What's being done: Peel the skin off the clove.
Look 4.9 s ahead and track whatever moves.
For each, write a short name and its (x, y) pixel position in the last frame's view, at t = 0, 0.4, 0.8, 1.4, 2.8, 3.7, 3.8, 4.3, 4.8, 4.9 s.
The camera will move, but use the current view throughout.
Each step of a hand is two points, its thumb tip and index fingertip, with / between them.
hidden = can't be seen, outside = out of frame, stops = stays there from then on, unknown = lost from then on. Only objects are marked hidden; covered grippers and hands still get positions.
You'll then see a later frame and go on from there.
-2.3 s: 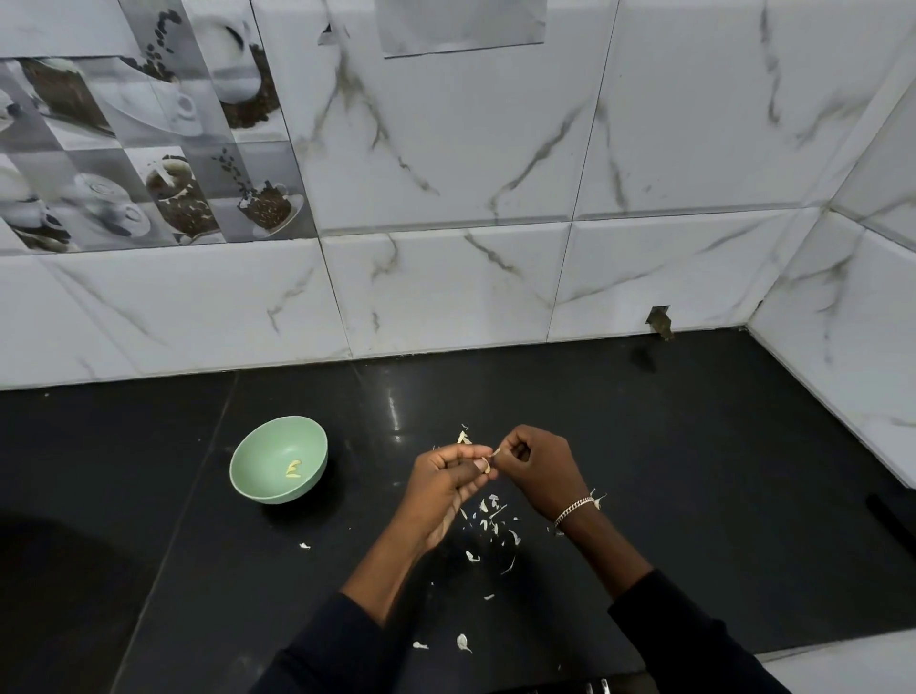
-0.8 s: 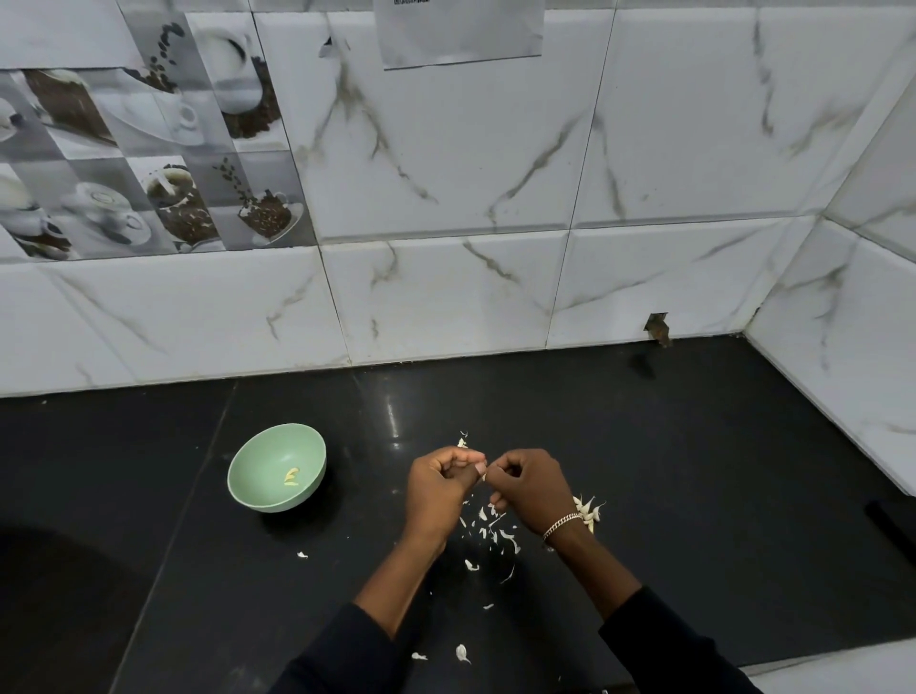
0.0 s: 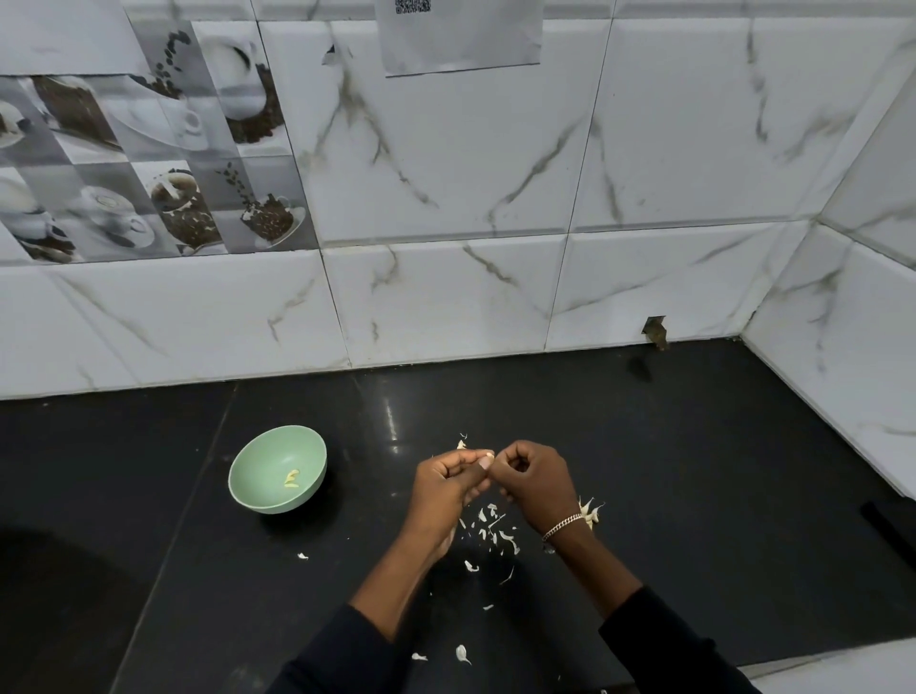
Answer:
small garlic clove: (487, 462) (481, 463) (476, 463) (478, 466) (293, 471) (283, 495) stops
small garlic clove: hidden hidden hidden hidden hidden hidden hidden (556, 517) (544, 491) (540, 490)
left hand: (489, 464)/(492, 456) (477, 456)/(484, 457) (471, 461)/(474, 458) (472, 475)/(471, 462) (259, 499)/(255, 491) (398, 464)/(400, 459) (432, 467)/(436, 463) (492, 494)/(500, 489) (483, 498)/(486, 496) (496, 499)/(497, 496)
right hand: (489, 460)/(497, 475) (491, 470)/(497, 477) (513, 475)/(522, 493) (518, 498)/(520, 497) (295, 458)/(281, 469) (469, 484)/(467, 486) (504, 488)/(500, 489) (560, 515)/(555, 512) (546, 505)/(547, 501) (541, 502)/(538, 496)

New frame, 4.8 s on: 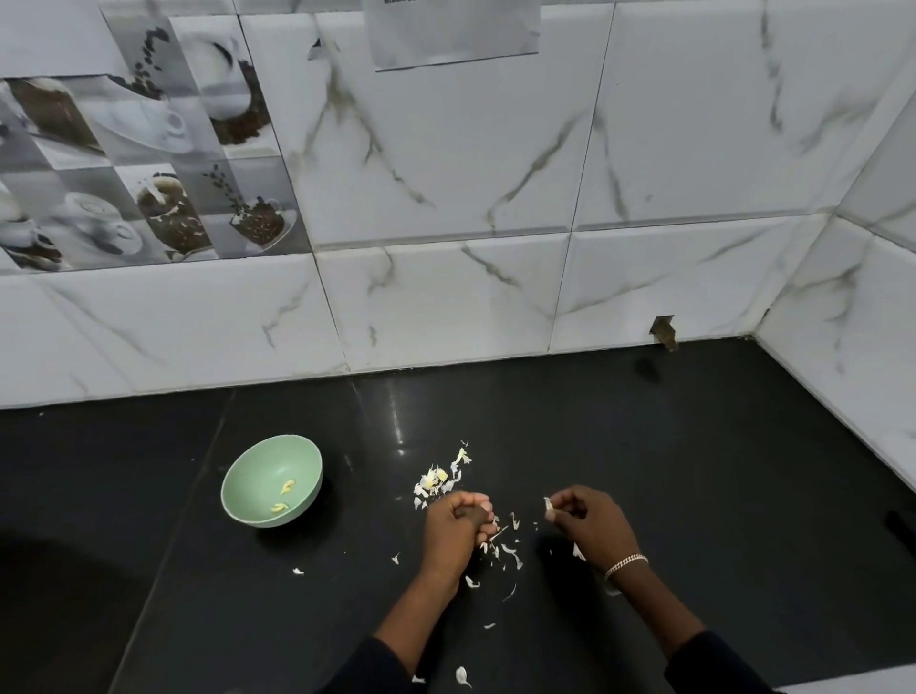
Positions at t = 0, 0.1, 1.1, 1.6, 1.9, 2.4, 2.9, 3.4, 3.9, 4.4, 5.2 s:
small garlic clove: (548, 504) (544, 503) (517, 519) (495, 521) (489, 514) (490, 505) (484, 506) (481, 490) (475, 486) (481, 488) (487, 485)
left hand: (485, 511)/(487, 509) (498, 512)/(499, 509) (510, 513)/(518, 521) (492, 516)/(498, 516) (488, 517)/(480, 512) (480, 512)/(486, 510) (468, 509)/(476, 517) (475, 498)/(482, 505) (472, 491)/(477, 499) (477, 491)/(481, 499) (480, 489)/(489, 504)
right hand: (551, 518)/(552, 514) (545, 516)/(542, 509) (547, 524)/(542, 525) (544, 515)/(543, 513) (498, 519)/(490, 514) (501, 504)/(500, 516) (492, 505)/(492, 519) (506, 500)/(504, 520) (508, 513)/(498, 508) (487, 488)/(486, 494) (495, 488)/(493, 497)

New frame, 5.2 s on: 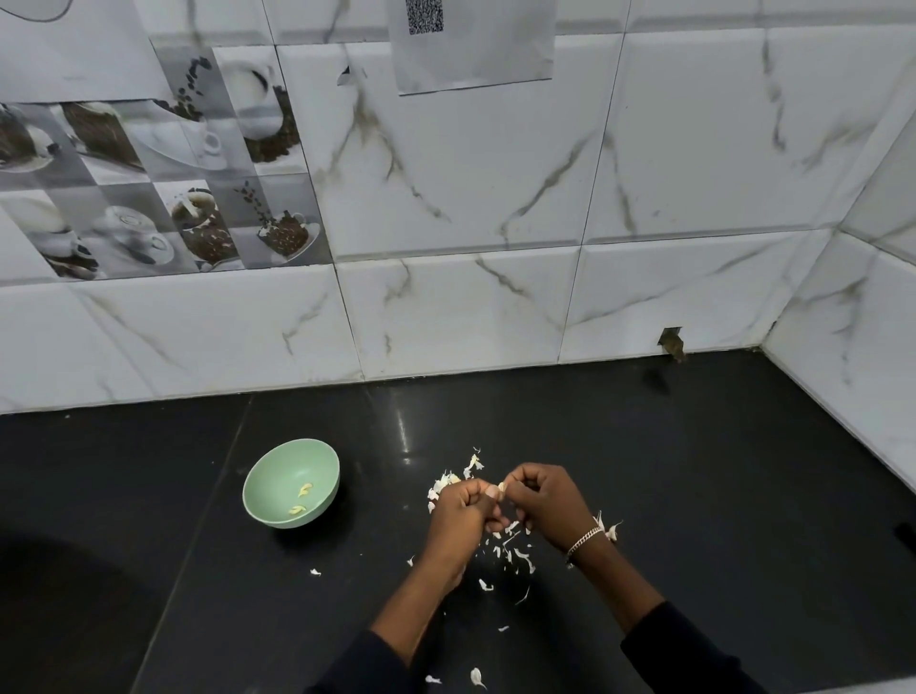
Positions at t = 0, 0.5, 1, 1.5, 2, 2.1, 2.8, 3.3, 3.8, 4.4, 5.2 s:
left hand: (494, 491)/(503, 506) (492, 485)/(501, 493) (484, 484)/(495, 493) (486, 490)/(491, 495) (485, 501)/(492, 503) (485, 502)/(494, 504) (487, 494)/(498, 498) (485, 494)/(490, 497) (490, 496)/(495, 506) (486, 498)/(496, 507) (486, 508)/(479, 518)
right hand: (509, 491)/(507, 499) (508, 484)/(507, 499) (518, 487)/(511, 501) (513, 511)/(514, 511) (497, 499)/(497, 496) (500, 495)/(499, 496) (511, 489)/(510, 498) (505, 508)/(501, 501) (503, 501)/(501, 506) (508, 497)/(510, 508) (520, 485)/(515, 500)

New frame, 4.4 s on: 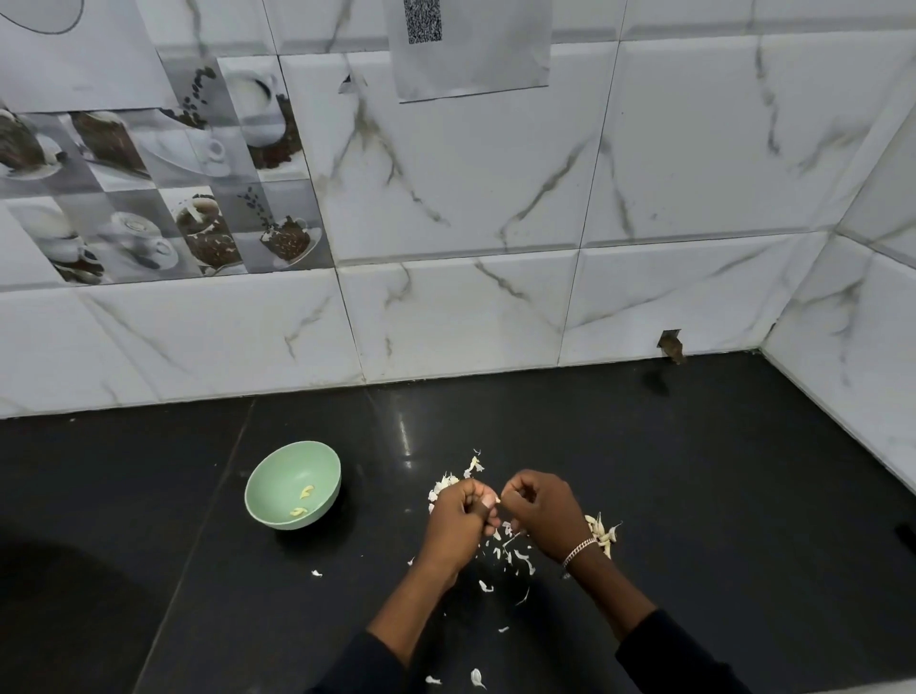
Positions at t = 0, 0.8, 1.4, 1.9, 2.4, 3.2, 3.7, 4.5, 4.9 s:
small garlic clove: (498, 501) (513, 489) (431, 464) (311, 476) hidden hidden (323, 486) stops
left hand: (486, 499)/(495, 508) (485, 509)/(478, 519) (409, 498)/(413, 499) (286, 517)/(283, 506) (295, 506)/(295, 494) (469, 532)/(487, 529) (478, 537)/(487, 536) (480, 528)/(485, 530) (493, 525)/(491, 525)
right hand: (507, 498)/(509, 508) (519, 486)/(515, 501) (437, 467)/(431, 486) (316, 484)/(313, 483) (322, 468)/(334, 474) (562, 532)/(560, 539) (572, 522)/(571, 521) (552, 548)/(557, 549) (526, 528)/(524, 531)

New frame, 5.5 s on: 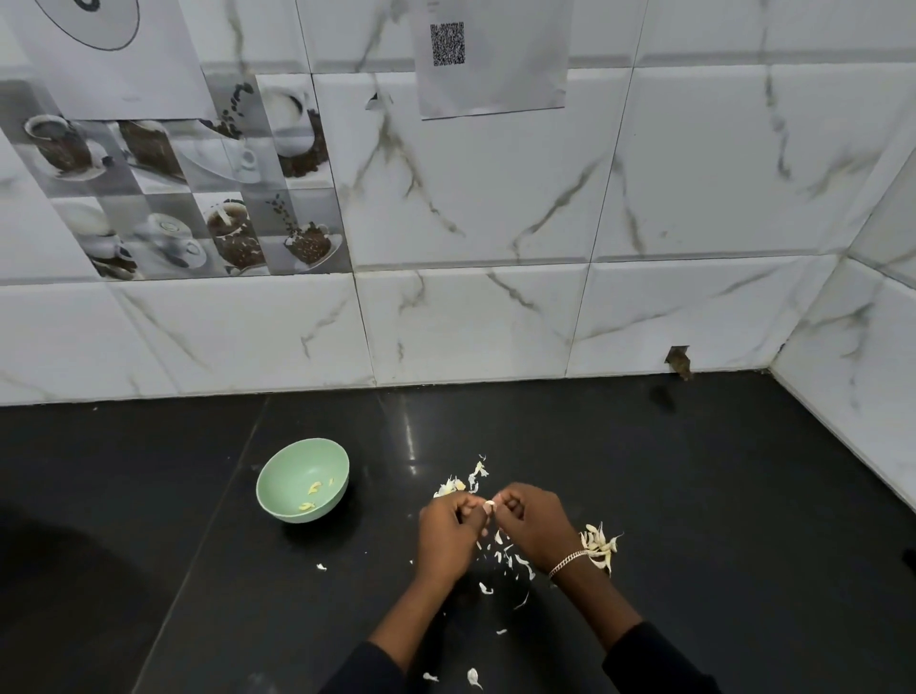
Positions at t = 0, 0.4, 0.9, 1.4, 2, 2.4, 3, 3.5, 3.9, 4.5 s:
right hand: (495, 509)/(498, 516) (492, 511)/(503, 519) (493, 517)/(499, 526) (504, 508)/(503, 520) (505, 505)/(502, 518) (520, 516)/(513, 533) (495, 512)/(496, 512) (494, 518)/(500, 524) (503, 515)/(504, 523) (507, 506)/(502, 516)

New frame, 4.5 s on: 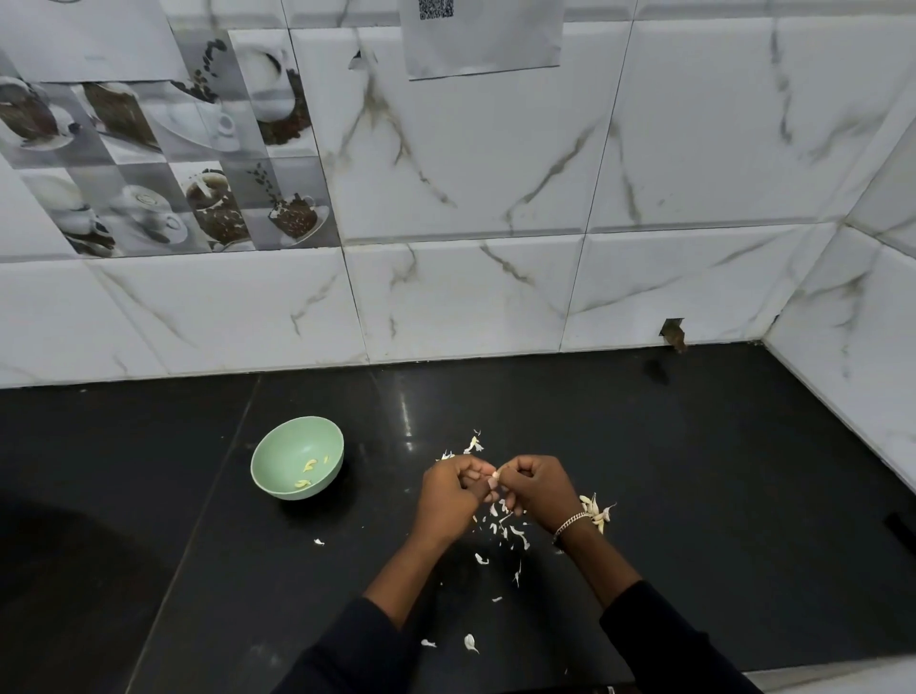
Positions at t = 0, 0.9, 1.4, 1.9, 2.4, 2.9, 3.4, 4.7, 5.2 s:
small garlic clove: (495, 477) (491, 486) (489, 483) (488, 481) (489, 478) (482, 478) (484, 479) (335, 451) (313, 449)
left hand: (489, 480)/(492, 475) (488, 479)/(492, 480) (479, 480)/(484, 483) (480, 484)/(481, 480) (485, 483)/(487, 480) (475, 478)/(477, 474) (483, 477)/(485, 471) (314, 469)/(321, 466) (287, 488)/(289, 480)
right hand: (502, 478)/(497, 488) (491, 480)/(497, 490) (503, 484)/(500, 493) (515, 491)/(513, 494) (496, 476)/(493, 487) (516, 485)/(512, 495) (524, 496)/(518, 508) (345, 450)/(334, 452) (316, 447)/(321, 453)

